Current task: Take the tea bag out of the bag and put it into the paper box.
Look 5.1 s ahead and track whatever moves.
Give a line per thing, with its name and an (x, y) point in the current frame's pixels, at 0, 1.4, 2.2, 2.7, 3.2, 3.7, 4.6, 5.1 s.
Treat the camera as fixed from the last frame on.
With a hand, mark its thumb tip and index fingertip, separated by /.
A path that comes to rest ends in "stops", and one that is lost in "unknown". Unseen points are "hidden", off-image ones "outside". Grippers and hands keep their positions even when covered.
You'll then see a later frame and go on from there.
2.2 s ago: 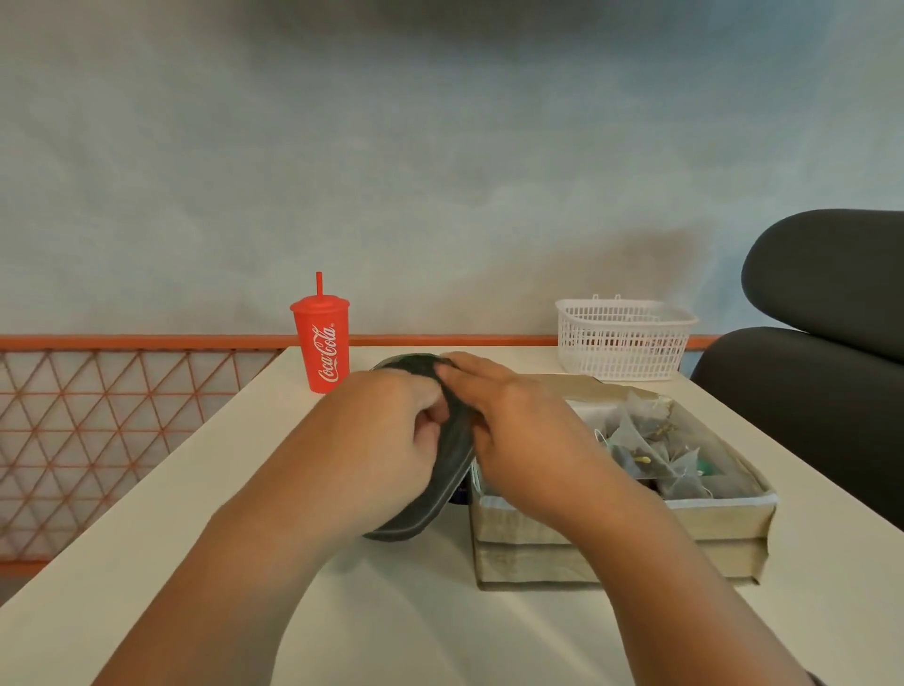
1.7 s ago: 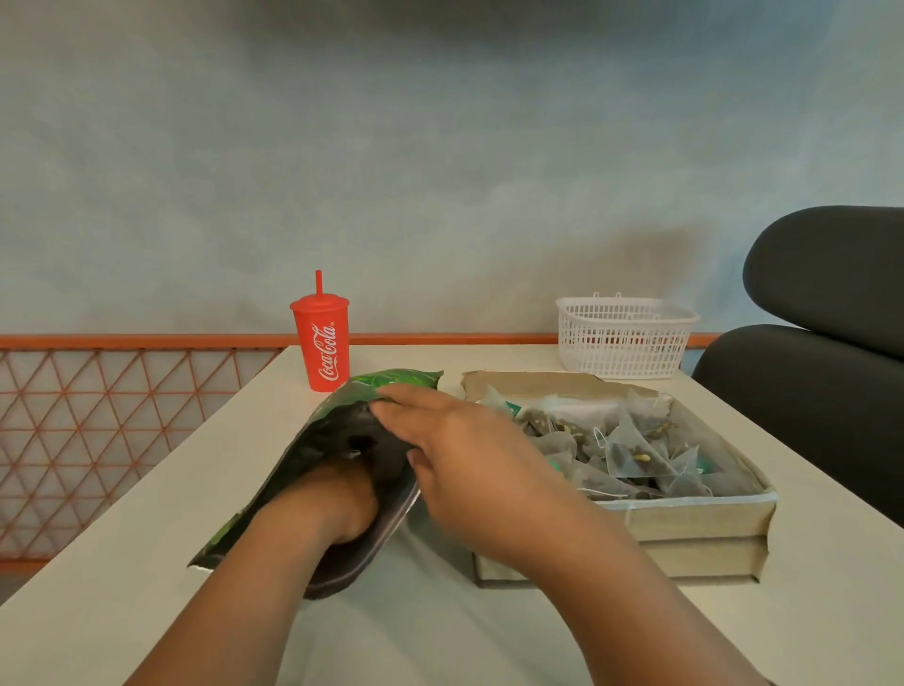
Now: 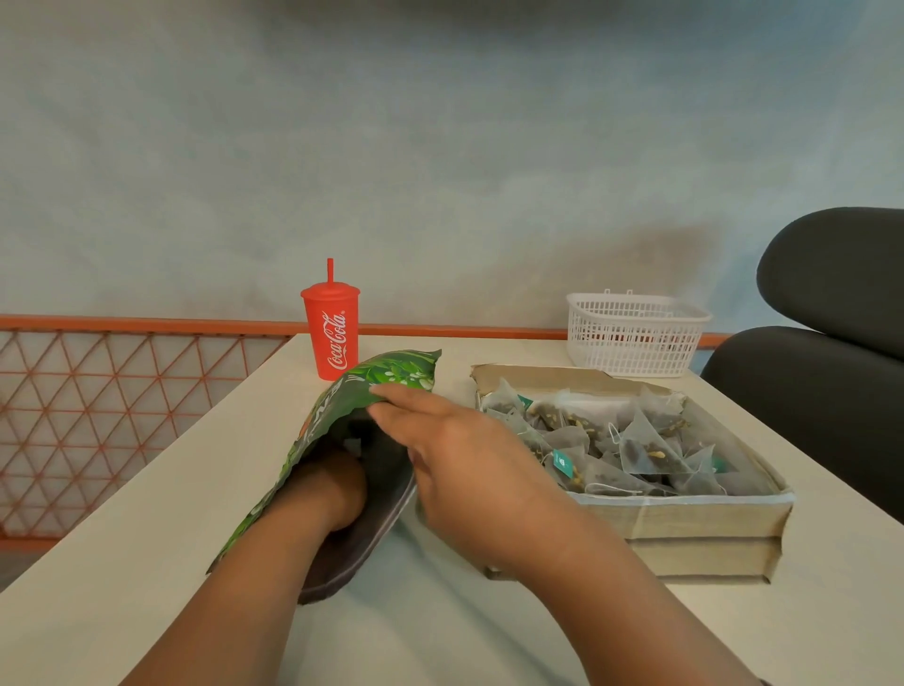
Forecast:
green tea pouch: (346, 446) (393, 477) (394, 458) (417, 439) (418, 430) (449, 439) (383, 430) (380, 422)
left hand: (352, 465)/(342, 450) (444, 371)/(447, 340) (366, 487)/(409, 398) (379, 364)/(402, 329) (421, 351)/(434, 323) (444, 364)/(472, 362) (417, 444)/(399, 430) (375, 422)/(361, 426)
right hand: (411, 449)/(348, 390) (445, 389)/(431, 366) (678, 382)/(672, 359) (520, 374)/(499, 371) (481, 386)/(465, 325) (462, 394)/(434, 319) (464, 411)/(418, 343) (452, 407)/(409, 341)

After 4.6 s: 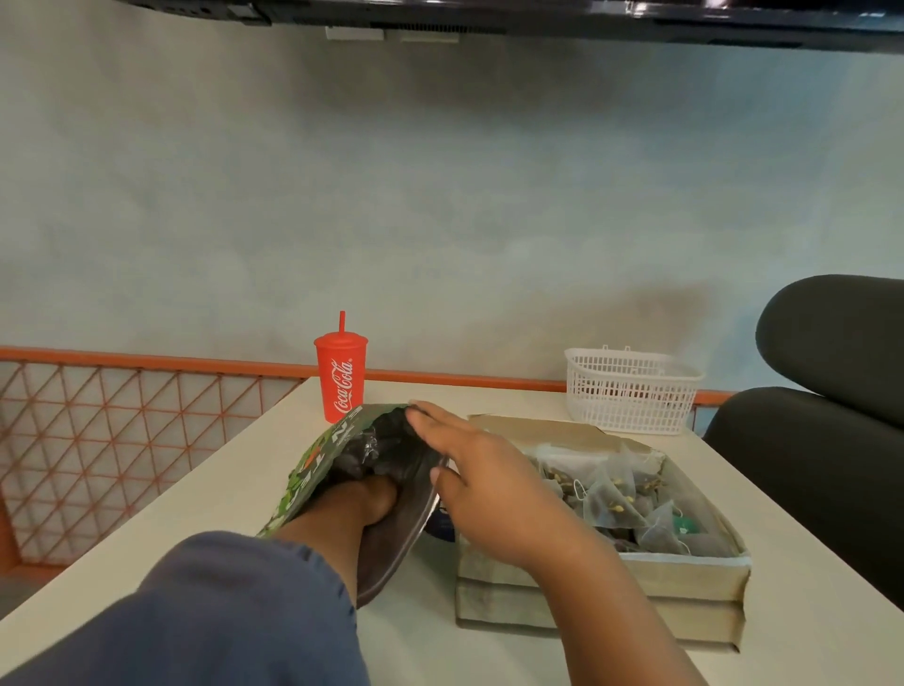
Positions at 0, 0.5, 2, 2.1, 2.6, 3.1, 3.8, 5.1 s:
green tea pouch: (364, 474) (362, 467) (364, 503) (364, 503) (364, 503) (364, 503) (384, 495) (366, 483)
pyramid tea bag: hidden hidden (413, 406) (415, 406) (439, 429) (606, 406) hidden hidden
left hand: (405, 490)/(391, 475) (368, 466)/(356, 469) (407, 396)/(408, 388) (410, 397)/(414, 392) (435, 407)/(451, 392) (407, 554)/(420, 435) (348, 481)/(407, 436) (342, 451)/(396, 405)
right hand: (434, 460)/(397, 397) (423, 456)/(389, 395) (415, 513)/(394, 509) (425, 487)/(403, 474) (447, 416)/(450, 417) (617, 380)/(617, 391) (661, 446)/(661, 431) (517, 476)/(510, 445)

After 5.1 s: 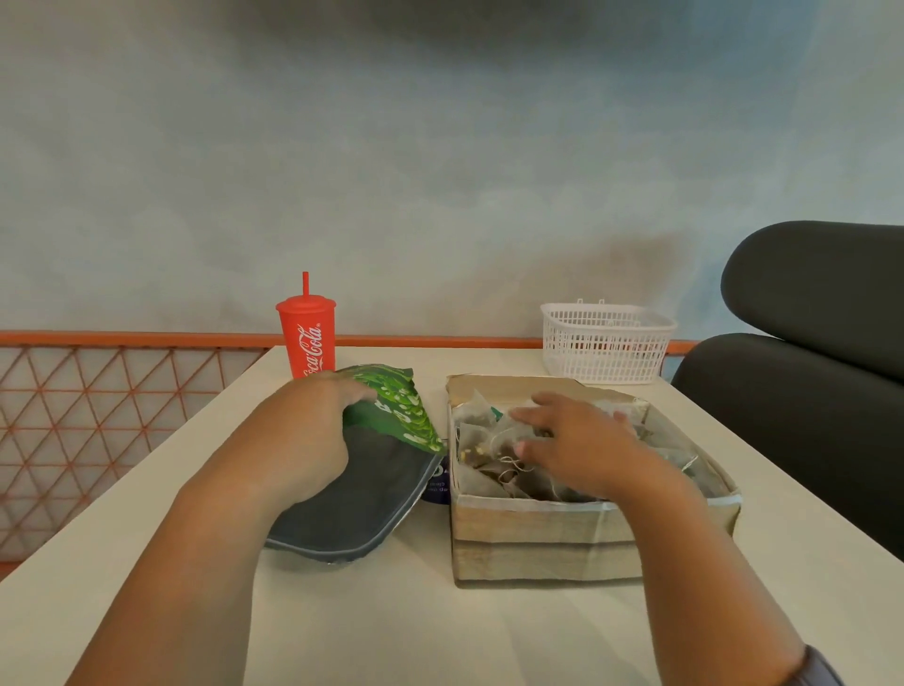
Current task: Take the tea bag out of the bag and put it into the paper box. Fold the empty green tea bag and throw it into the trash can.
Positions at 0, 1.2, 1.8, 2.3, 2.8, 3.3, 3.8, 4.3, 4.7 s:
green tea pouch: (362, 455) (143, 395) hidden outside (153, 473) (214, 536) (250, 542) (178, 565) (201, 539)
left hand: (322, 421)/(378, 369) (306, 297)/(330, 268) outside (82, 328)/(99, 312) (172, 443)/(172, 404) (279, 507)/(279, 458) (292, 549)/(291, 497) outside/(295, 520) (257, 583)/(292, 565)
right hand: (511, 434)/(500, 403) (435, 406)/(428, 435) (431, 352)/(408, 348) (369, 359)/(360, 381) (400, 456)/(384, 453) (281, 534)/(305, 476) (287, 582)/(318, 518) (260, 600)/(305, 497) (320, 584)/(301, 561)

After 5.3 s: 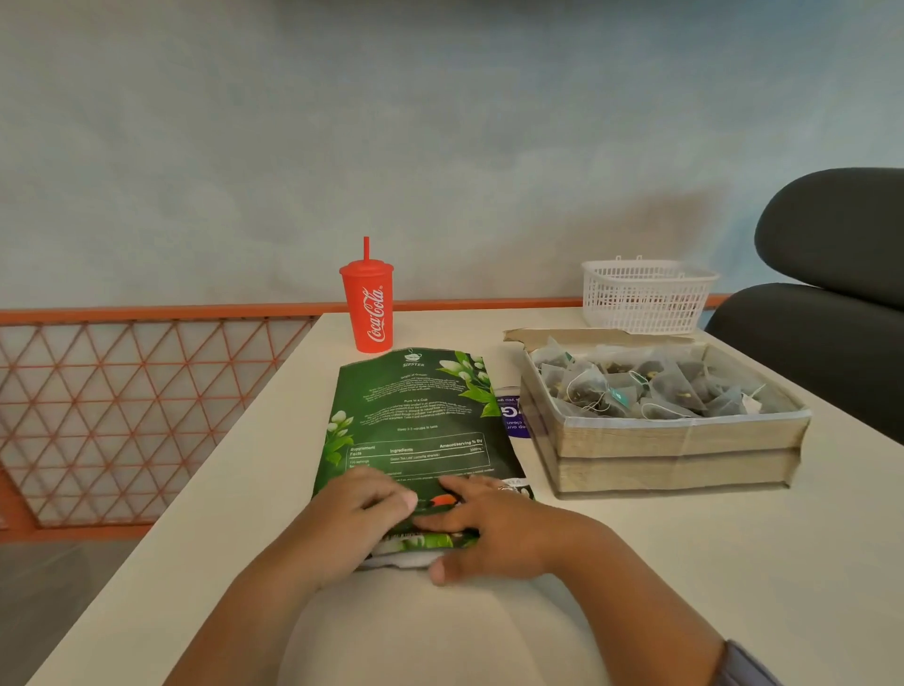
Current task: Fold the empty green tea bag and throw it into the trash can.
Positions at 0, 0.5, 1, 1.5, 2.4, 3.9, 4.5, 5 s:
green tea pouch: (417, 441) (402, 465) (405, 472) (406, 466) (411, 476) (404, 442) stops
left hand: (417, 492)/(427, 501) (409, 498)/(401, 453) (410, 500)/(393, 450) (406, 496)/(382, 452) (469, 402)/(472, 396) (366, 566)/(382, 518) (373, 525)/(360, 500) (349, 507)/(327, 516)
right hand: (425, 565)/(406, 514) (415, 497)/(410, 458) (394, 444)/(398, 416) (420, 470)/(443, 429) (409, 486)/(438, 434) (475, 507)/(455, 483) (469, 511)/(463, 462) (482, 487)/(462, 466)

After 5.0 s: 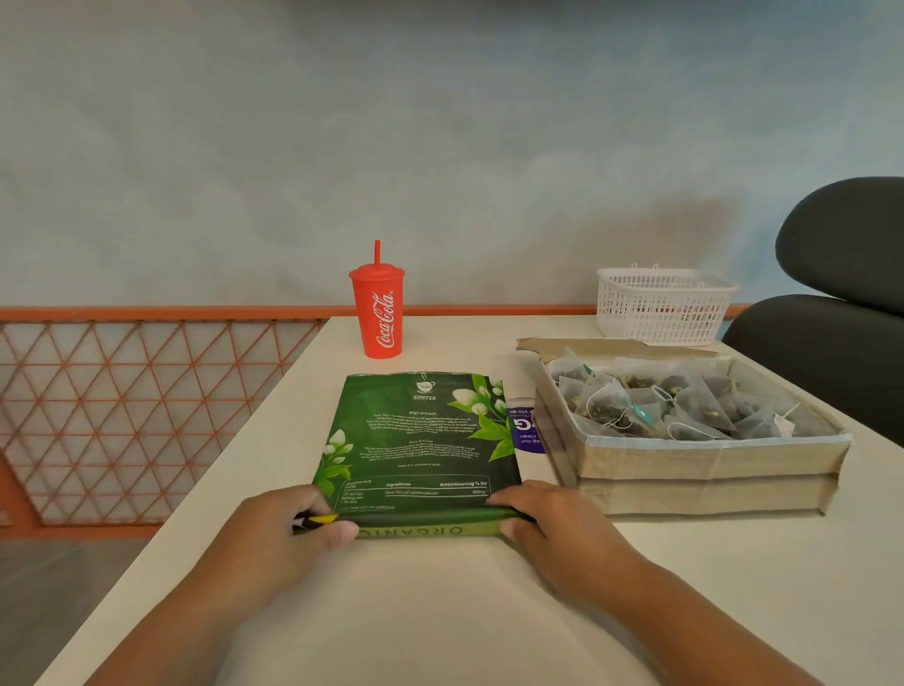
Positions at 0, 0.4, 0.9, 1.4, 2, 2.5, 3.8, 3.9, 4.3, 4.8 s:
green tea pouch: (420, 453) (423, 456) (416, 461) (428, 472) (422, 477) (423, 500) (420, 527) (419, 530) (419, 528) (413, 541)
left hand: (356, 525)/(332, 535) (338, 506)/(347, 480) (369, 531)/(358, 477) (359, 523)/(368, 479) (362, 537)/(371, 523) (396, 555)/(387, 489) (415, 580)/(389, 523) (416, 592)/(385, 532) (401, 527)/(375, 546) (417, 554)/(379, 538)
right hand: (496, 507)/(474, 484) (499, 495)/(480, 473) (487, 513)/(475, 478) (499, 494)/(482, 476) (489, 522)/(498, 543) (470, 542)/(469, 521) (432, 583)/(440, 501) (434, 576)/(441, 510) (454, 548)/(464, 561) (439, 541)/(463, 528)

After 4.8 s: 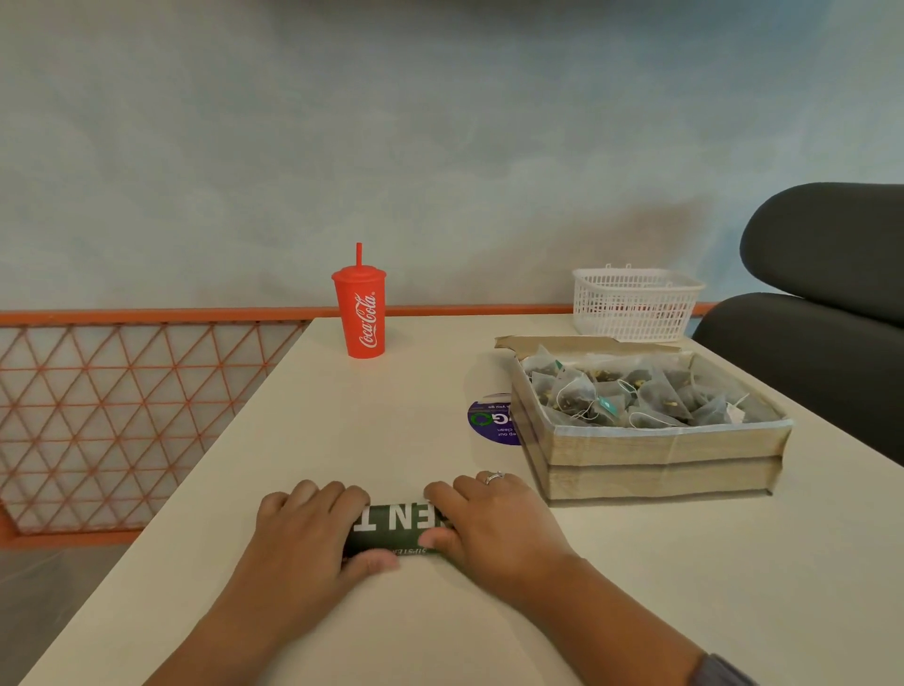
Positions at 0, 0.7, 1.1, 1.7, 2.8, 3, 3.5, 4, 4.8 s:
green tea pouch: (394, 528) (399, 517) (377, 496) (370, 503) (294, 417) (168, 436) outside outside outside
left hand: (398, 539)/(362, 526) (370, 520)/(368, 509) (332, 497)/(320, 475) (317, 499)/(318, 478) (207, 414)/(218, 344) (69, 415)/(75, 377) outside outside outside
right hand: (419, 527)/(442, 515) (436, 500)/(464, 519) (429, 445)/(449, 490) (437, 530)/(422, 507) (411, 462)/(391, 429) (291, 481)/(290, 445) (53, 600)/(124, 522) (116, 495)/(179, 476) (218, 434)/(236, 408)

